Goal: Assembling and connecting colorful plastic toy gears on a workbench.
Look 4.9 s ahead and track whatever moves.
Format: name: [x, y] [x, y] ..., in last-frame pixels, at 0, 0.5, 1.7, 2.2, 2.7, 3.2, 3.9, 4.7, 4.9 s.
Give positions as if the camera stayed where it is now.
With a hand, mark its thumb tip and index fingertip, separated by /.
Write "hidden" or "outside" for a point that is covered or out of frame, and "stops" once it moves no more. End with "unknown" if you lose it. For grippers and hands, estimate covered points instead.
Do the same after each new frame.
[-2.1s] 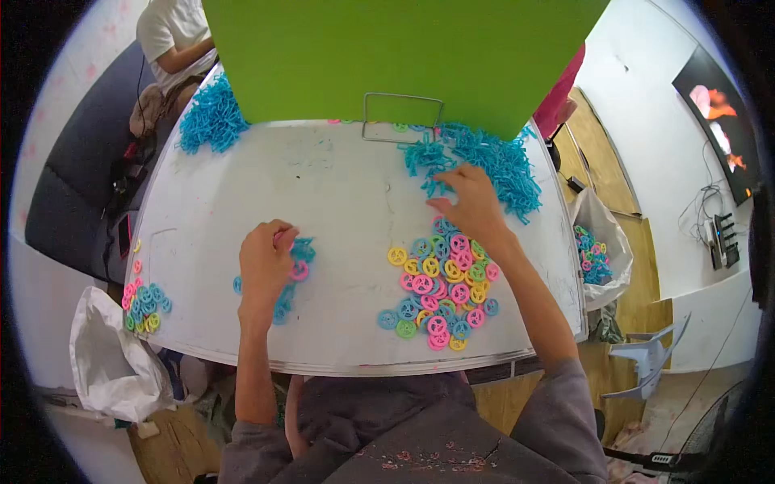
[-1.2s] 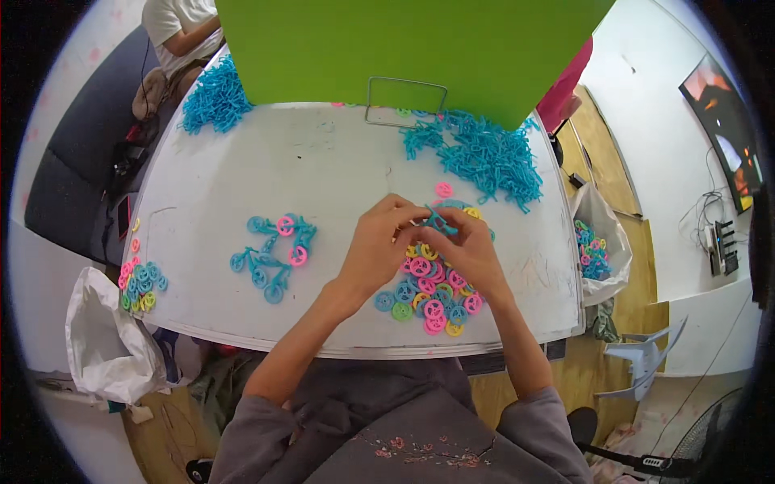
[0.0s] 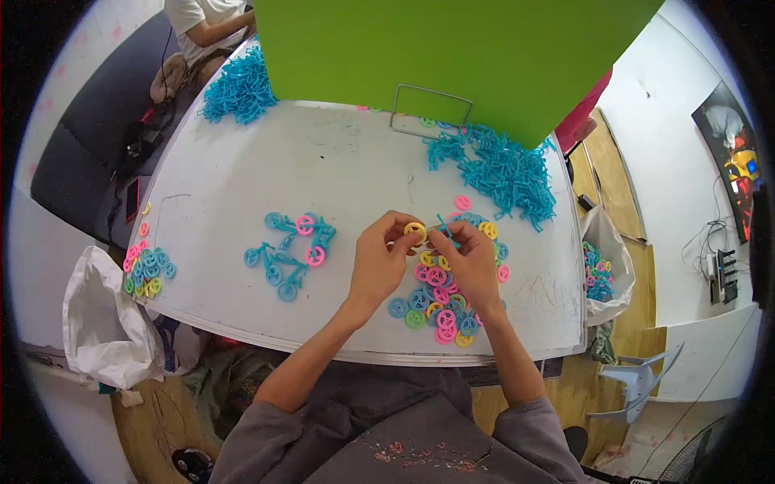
blue plastic bicycle frame: [444, 231] [437, 235] [437, 239] [428, 246] [466, 235] [450, 239] [432, 254] [439, 241] [440, 240]
yellow plastic wheel: [414, 234] [409, 237] [416, 238] [410, 243] hidden hidden hidden [439, 267] [426, 266]
left hand: [417, 233]/[419, 228] [403, 239]/[409, 232] [409, 233]/[415, 229] [403, 233]/[410, 231] [422, 237]/[418, 231] [403, 239]/[404, 239] [399, 240]/[399, 240] [402, 238]/[415, 233] [403, 240]/[414, 231]
right hand: [432, 234]/[432, 234] [428, 237]/[428, 232] [429, 237]/[430, 240] [426, 247]/[426, 238] [460, 240]/[460, 223] [450, 246]/[453, 234] [430, 259]/[431, 249] [433, 243]/[424, 244] [434, 242]/[433, 240]

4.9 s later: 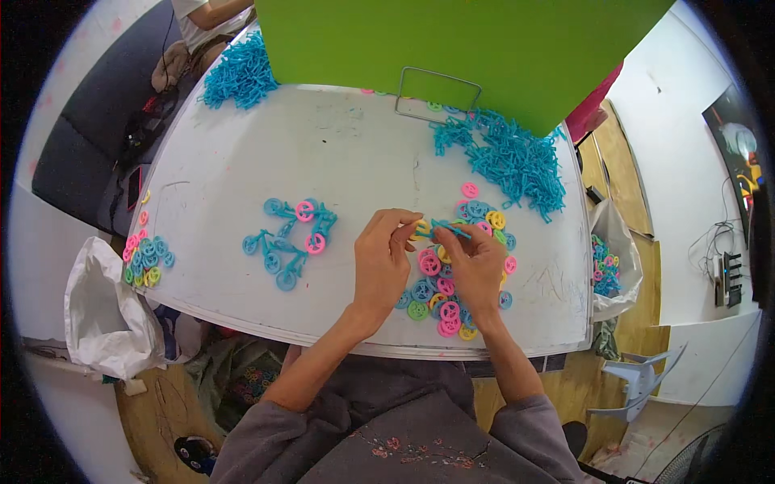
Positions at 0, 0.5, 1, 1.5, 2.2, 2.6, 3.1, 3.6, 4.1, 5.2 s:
blue plastic bicycle frame: [446, 229] [379, 228] [326, 224] [323, 234] [319, 250] stops
yellow plastic wheel: [430, 256] [394, 253] hidden hidden [320, 270] stops
yellow plastic wheel: [421, 227] [349, 231] [323, 235] [301, 240] stops
blue plastic bicycle frame: hidden hidden hidden [531, 146] [460, 229] [450, 230] [437, 227] [436, 234] [453, 231] [446, 250]
left hand: [406, 228]/[418, 219] [357, 236]/[357, 217] [328, 232]/[330, 212] [364, 232]/[370, 215] [433, 239]/[439, 219] [431, 243]/[435, 217] [417, 234]/[426, 219] [418, 228]/[426, 223] [435, 228]/[439, 225] [415, 236]/[417, 237]
right hand: [439, 230]/[438, 229] [448, 230]/[446, 218] [488, 164]/[487, 149] [531, 157]/[531, 153] [471, 233]/[474, 220] [454, 241]/[453, 229] [443, 245]/[438, 238] [437, 251]/[440, 236] [451, 244]/[471, 206] [437, 256]/[442, 244]

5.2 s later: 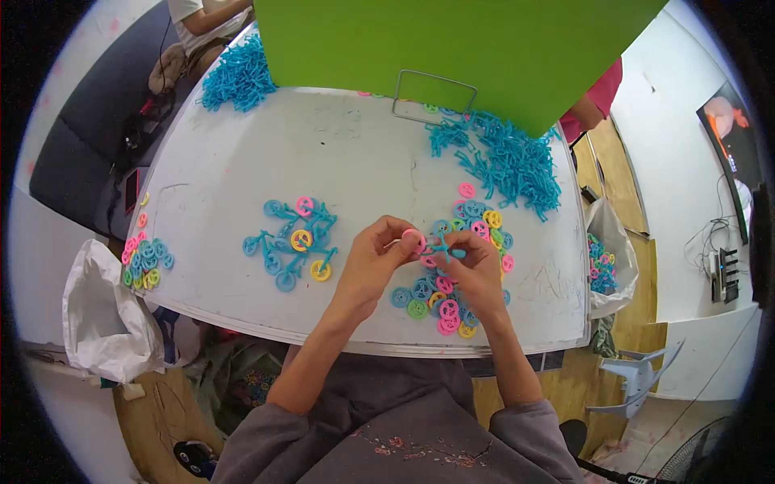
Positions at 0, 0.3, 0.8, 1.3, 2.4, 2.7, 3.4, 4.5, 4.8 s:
blue plastic bicycle frame: [444, 248] [439, 245] [440, 246] [431, 245] [443, 240] [438, 242] [484, 244] [445, 250] [459, 243]
pink plastic wheel: [413, 241] [412, 241] [410, 239] [416, 241] [420, 240] [420, 237] [473, 252] hidden hidden
pink plastic wheel: hidden hidden hidden hidden hidden hidden [430, 256] [421, 243] [427, 240]
left hand: [414, 234]/[416, 236] [415, 238]/[412, 237] [412, 235]/[409, 238] [414, 236]/[425, 216] [413, 231]/[420, 230] [416, 229]/[423, 227] [427, 243]/[422, 233] [419, 238]/[416, 241] [408, 237]/[425, 225]
right hand: [436, 254]/[441, 242] [431, 251]/[437, 237] [428, 251]/[429, 238] [431, 253]/[435, 235] [432, 244]/[434, 241] [438, 243]/[441, 232] [466, 252]/[472, 235] [452, 258]/[449, 248] [443, 246]/[445, 244]

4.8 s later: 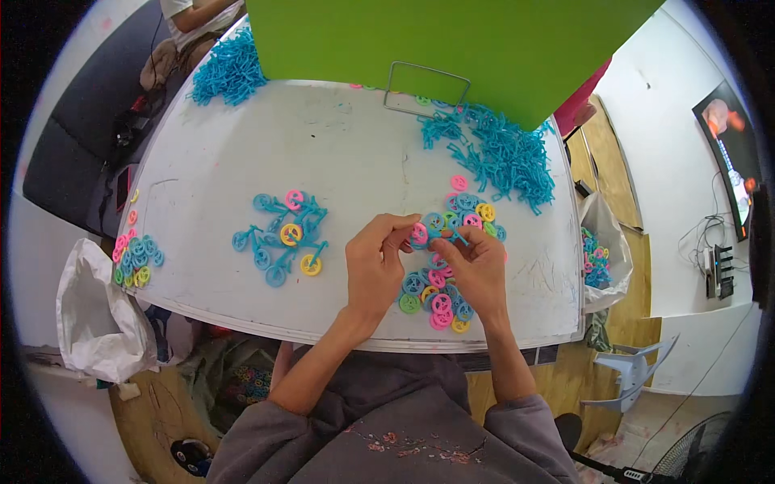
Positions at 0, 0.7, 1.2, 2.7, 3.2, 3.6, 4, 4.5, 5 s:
blue plastic bicycle frame: [451, 237] [446, 237] [428, 239] [312, 243] stops
pink plastic wheel: [418, 234] [415, 234] [396, 239] [290, 231] stops
blue plastic bicycle frame: hidden hidden hidden [434, 241] [467, 236] [472, 250] [450, 243] [442, 250] [437, 243]
left hand: [398, 231]/[416, 218] [392, 231]/[412, 218] [395, 239]/[400, 227] [425, 237]/[428, 228] [431, 230]/[429, 223] [407, 241]/[404, 228] [414, 236]/[417, 230] [408, 239]/[409, 239] [411, 235]/[415, 229]
right hand: [435, 240]/[437, 238] [429, 236]/[424, 237] [425, 242]/[427, 241] [441, 248]/[440, 228] [447, 249]/[463, 226] [452, 252]/[463, 234] [440, 245]/[439, 235] [429, 254]/[433, 247] [423, 246]/[425, 233]

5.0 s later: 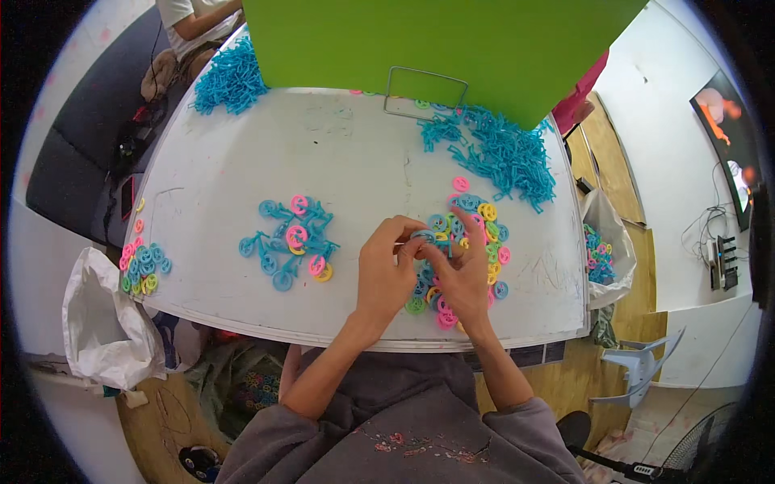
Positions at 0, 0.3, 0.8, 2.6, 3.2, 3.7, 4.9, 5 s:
blue plastic bicycle frame: [440, 243] [435, 239] [436, 240] [427, 267] [422, 265] [428, 251] [429, 245] [423, 249]
left hand: [414, 236]/[418, 230] [410, 232]/[415, 222] [411, 234]/[416, 227] [393, 262]/[389, 258] [385, 257]/[393, 250] [389, 246]/[399, 229] [383, 253]/[397, 236] [383, 252]/[397, 237]
right hand: [426, 246]/[428, 233] [427, 243]/[434, 231] [432, 239]/[434, 233] [430, 271]/[427, 256] [422, 269]/[419, 257] [421, 261]/[424, 253] [417, 251]/[418, 247] [419, 254]/[425, 246]

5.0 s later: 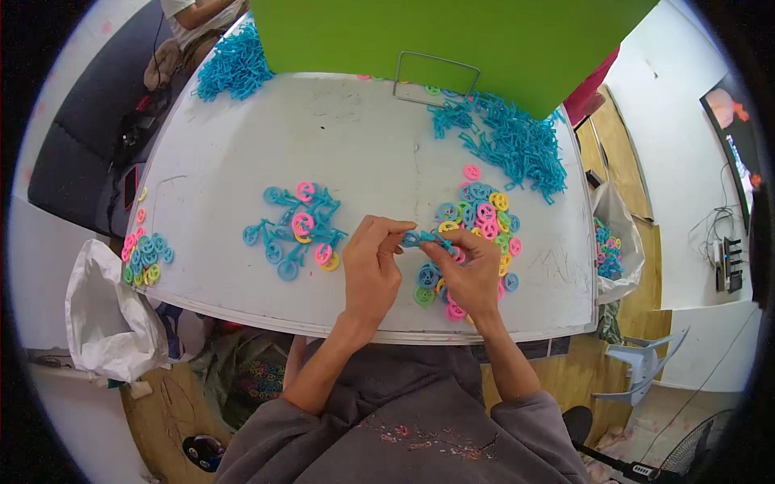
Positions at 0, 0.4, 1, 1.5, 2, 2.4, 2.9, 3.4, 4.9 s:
blue plastic bicycle frame: [434, 238] [368, 219] [319, 206] stops
blue plastic wheel: hidden [386, 241] [351, 231] [322, 223] stops
blue plastic wheel: [411, 238] [338, 226] [318, 217] [302, 211] [302, 211] [302, 211] hidden hidden hidden
blue plastic bicycle frame: hidden hidden [522, 146] [473, 213] [495, 228] [459, 254] [443, 259] [447, 248] [504, 231]
blue plastic wheel: hidden hidden hidden hidden [442, 250] [409, 247] [410, 251] [425, 248] hidden
left hand: [393, 241]/[407, 225] [345, 231]/[345, 214] [318, 218]/[315, 200] [452, 241]/[458, 214] [431, 261]/[430, 244] [406, 247]/[401, 241] [408, 244]/[406, 243] [408, 245]/[421, 235] [447, 213]/[442, 195]
right hand: [430, 244]/[436, 236] [461, 219]/[462, 207] [519, 141]/[521, 141] [486, 201]/[477, 194] [486, 242]/[493, 224] [460, 260]/[461, 245] [448, 263]/[443, 253] [440, 252]/[441, 244] [494, 232]/[483, 222]

